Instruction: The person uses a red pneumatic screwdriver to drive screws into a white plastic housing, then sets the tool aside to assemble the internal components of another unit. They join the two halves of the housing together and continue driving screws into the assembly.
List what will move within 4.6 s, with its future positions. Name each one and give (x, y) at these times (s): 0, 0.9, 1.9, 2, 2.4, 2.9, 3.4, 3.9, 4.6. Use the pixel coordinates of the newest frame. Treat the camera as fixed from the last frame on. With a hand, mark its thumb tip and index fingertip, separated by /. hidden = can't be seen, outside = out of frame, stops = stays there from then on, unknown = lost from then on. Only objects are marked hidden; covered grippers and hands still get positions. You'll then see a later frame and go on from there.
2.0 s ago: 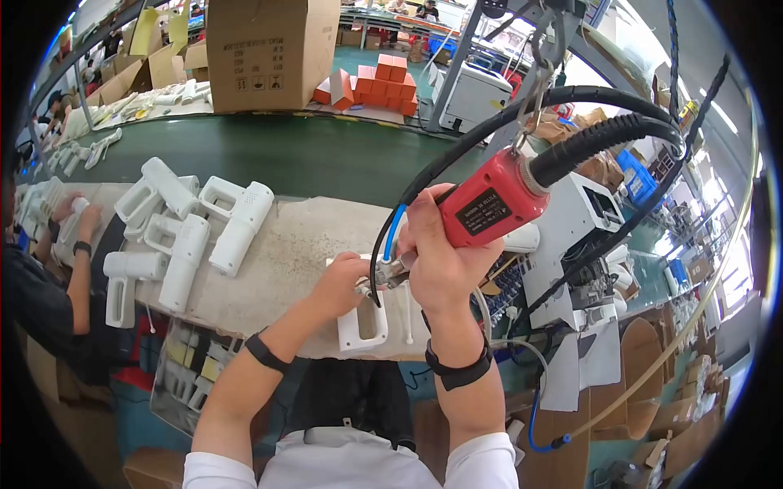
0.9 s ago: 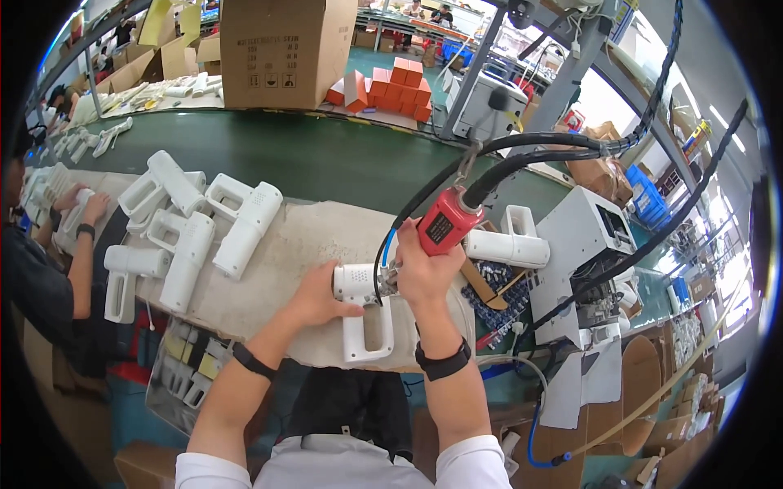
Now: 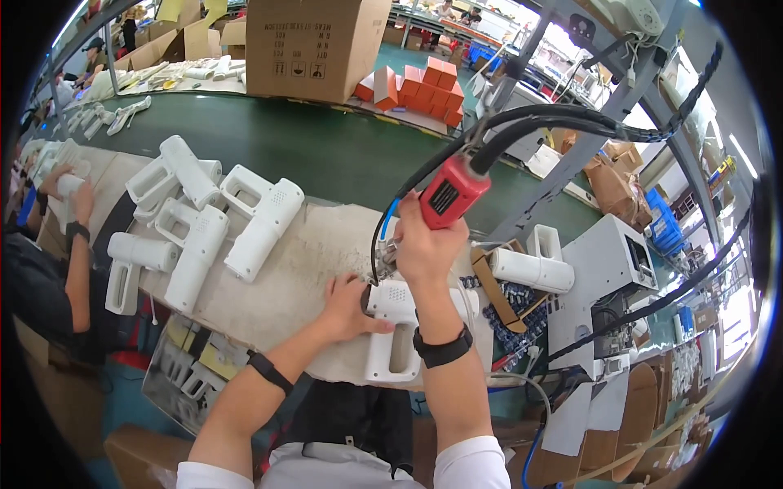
red pneumatic screwdriver: (448, 198) (427, 229) (522, 253) (568, 272) (520, 259) (546, 266) (440, 259) (583, 264) (542, 234)
white plastic spray gun housing: (399, 313) (393, 319) (398, 297) (402, 278) (399, 265) (395, 263) (372, 270) (395, 269) (510, 482)
left hand: (391, 330)/(374, 290) (395, 334)/(383, 277) (398, 325)/(375, 276) (388, 300)/(366, 253) (382, 293)/(361, 247) (383, 294)/(361, 250) (382, 292)/(368, 254) (366, 293)/(351, 246) (487, 455)/(495, 447)
right hand: (409, 192)/(410, 201) (390, 223)/(392, 231) (463, 240)/(469, 239) (507, 250)/(510, 249) (472, 248)/(472, 253) (476, 252)/(479, 253) (394, 260)/(397, 265) (522, 250)/(526, 247) (515, 275)/(529, 269)

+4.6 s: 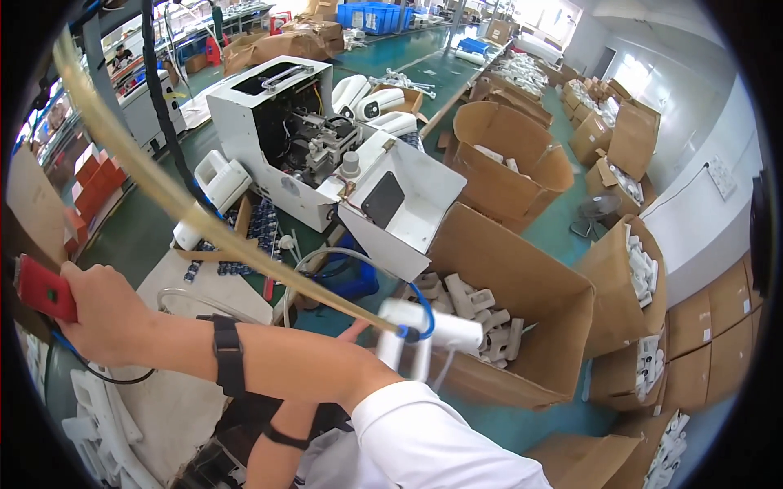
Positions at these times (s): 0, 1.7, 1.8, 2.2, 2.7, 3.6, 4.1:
red pneumatic screwdriver: (47, 291) (192, 271) (193, 270) (170, 239) (149, 236) (136, 228) (137, 262)
left hand: (358, 350)/(367, 329) (210, 407)/(201, 356) (208, 405)/(203, 357) (203, 359)/(181, 345) (203, 356)/(184, 339) (198, 350)/(177, 343) (186, 388)/(154, 360)
right hand: (67, 317)/(75, 296) (135, 334)/(142, 308) (135, 331)/(143, 304) (118, 283)/(124, 277) (104, 277)/(107, 275) (91, 280)/(96, 279) (102, 299)/(109, 299)

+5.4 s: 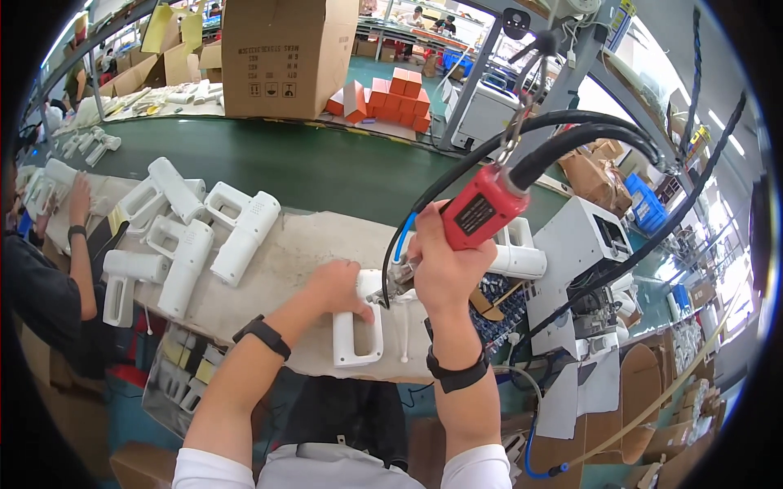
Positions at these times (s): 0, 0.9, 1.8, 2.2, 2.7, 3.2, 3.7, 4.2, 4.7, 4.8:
red pneumatic screwdriver: (480, 211) (516, 204) (386, 205) (386, 205) (386, 205) (419, 196) (458, 227) (446, 218) (422, 214) (420, 212)
white plastic spray gun housing: (365, 297) (359, 299) (304, 378) (309, 382) (323, 365) (342, 318) (350, 308) stops
left hand: (372, 321)/(352, 282) (343, 307)/(320, 274) (298, 399)/(283, 352) (300, 405)/(290, 354) (303, 379)/(282, 335) (320, 320)/(302, 300) (366, 330)/(357, 295) (334, 300)/(337, 296) (358, 321)/(338, 305) (358, 322)/(338, 306)
right hand: (425, 205)/(429, 210) (474, 197)/(484, 199) (307, 403)/(317, 347) (306, 403)/(326, 362) (351, 379)/(380, 343) (393, 199)/(413, 185) (508, 231)/(424, 203) (482, 227)/(415, 194) (386, 201)/(382, 218) (380, 200)/(380, 219)

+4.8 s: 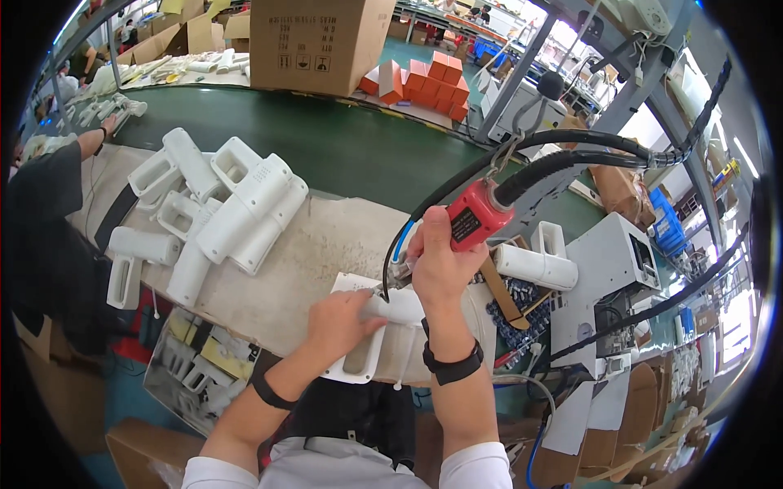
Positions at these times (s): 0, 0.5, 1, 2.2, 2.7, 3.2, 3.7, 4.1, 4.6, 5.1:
red pneumatic screwdriver: (472, 219) (522, 238) (501, 285) (597, 295) (545, 257) (558, 268) (601, 321) (559, 302) (544, 303) (546, 301)
left hand: (384, 323)/(364, 305) (384, 320)/(369, 293) (343, 309)/(346, 308) (368, 311)/(364, 320) (397, 328)/(386, 295) (390, 333)/(385, 301) (414, 332)/(412, 320) (374, 314)/(365, 324) (385, 343)/(378, 301) (385, 342)/(379, 302)
right hand: (436, 203)/(429, 222) (494, 211)/(473, 223) (463, 267)/(455, 266) (578, 276)/(552, 266) (520, 239)/(509, 247) (534, 245)/(524, 251) (577, 304)/(558, 284) (532, 281)/(522, 280) (512, 286)/(505, 289) (516, 281)/(508, 289)

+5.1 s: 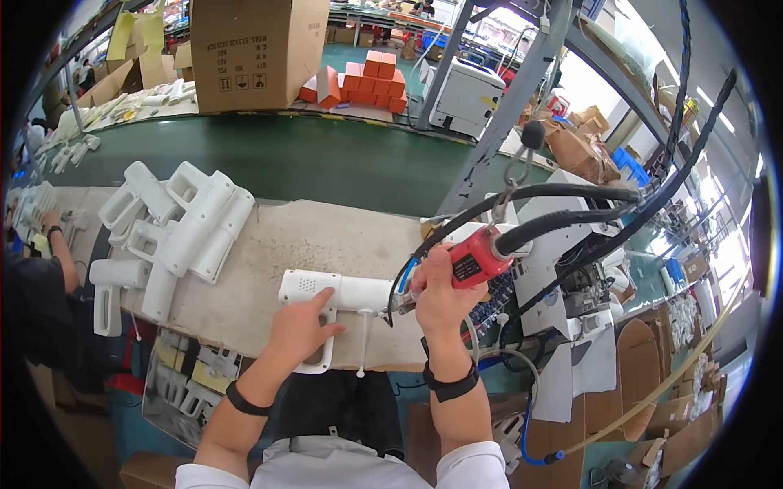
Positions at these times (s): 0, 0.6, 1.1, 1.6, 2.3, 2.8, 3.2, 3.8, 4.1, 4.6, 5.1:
red pneumatic screwdriver: (473, 260) (496, 262) (489, 259) (383, 207) (377, 192) stops
white plastic spray gun housing: (335, 298) (336, 298) (328, 299) (328, 299) (328, 299) (328, 299) (328, 299) (328, 299) (336, 300) (316, 312) (313, 311)
left hand: (342, 330)/(329, 292) (343, 331)/(329, 291) (356, 326)/(357, 306) (300, 300)/(304, 296) (385, 398)/(390, 385) (368, 413)/(391, 392) (248, 364)/(272, 350) (251, 317)/(251, 303) (336, 306)/(325, 271) (310, 327)/(308, 289) (310, 318)/(316, 285)
right hand: (438, 245)/(436, 255) (461, 246)/(456, 248) (442, 244)/(436, 235) (425, 215)/(356, 190) (373, 360)/(353, 362) (404, 368)/(393, 370) (596, 341)/(600, 337) (671, 225)/(666, 213) (497, 381)/(479, 375) (358, 319)/(386, 288) (349, 325)/(370, 292)

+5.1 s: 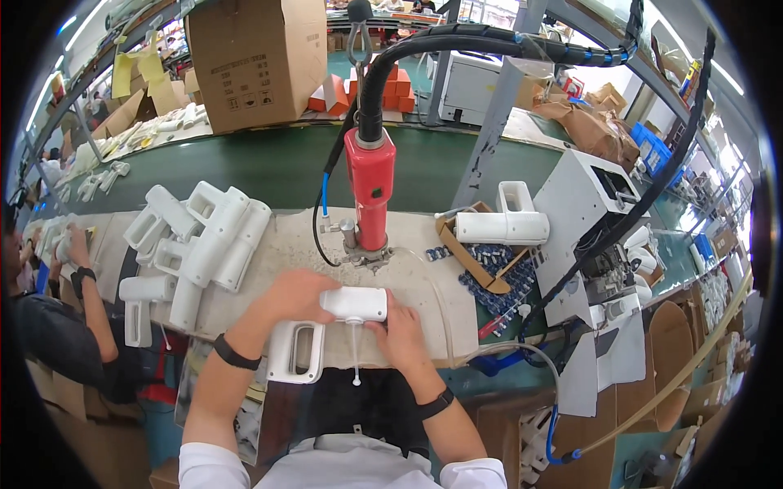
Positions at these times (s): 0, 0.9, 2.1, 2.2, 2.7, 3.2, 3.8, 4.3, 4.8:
red pneumatic screwdriver: (371, 186) (371, 186) (371, 186) (371, 186) (371, 186) (371, 186) (485, 204) (492, 216) (484, 223)
white plastic spray gun housing: (333, 312) (325, 317) (322, 318) (324, 316) (327, 315) (307, 304) (314, 320) (329, 322) (333, 321)
white plastic housing cover half: (334, 303) (293, 215) (319, 228) (319, 228) (331, 230) (279, 203) (322, 302) (332, 305) (335, 303)
left hand: (329, 319)/(334, 286) (317, 225)/(330, 207) (272, 328)/(279, 295) (274, 325)/(281, 291) (335, 238)/(345, 213) (292, 214)/(302, 183) (324, 318)/(332, 287) stops
right hand: (369, 324)/(388, 290) (374, 325)/(390, 293) (372, 326)/(387, 295) (372, 326)/(389, 294) (372, 327)/(390, 295) (362, 297)/(399, 261) (433, 208)/(454, 190) (427, 219)/(444, 215) (419, 225)/(438, 218)

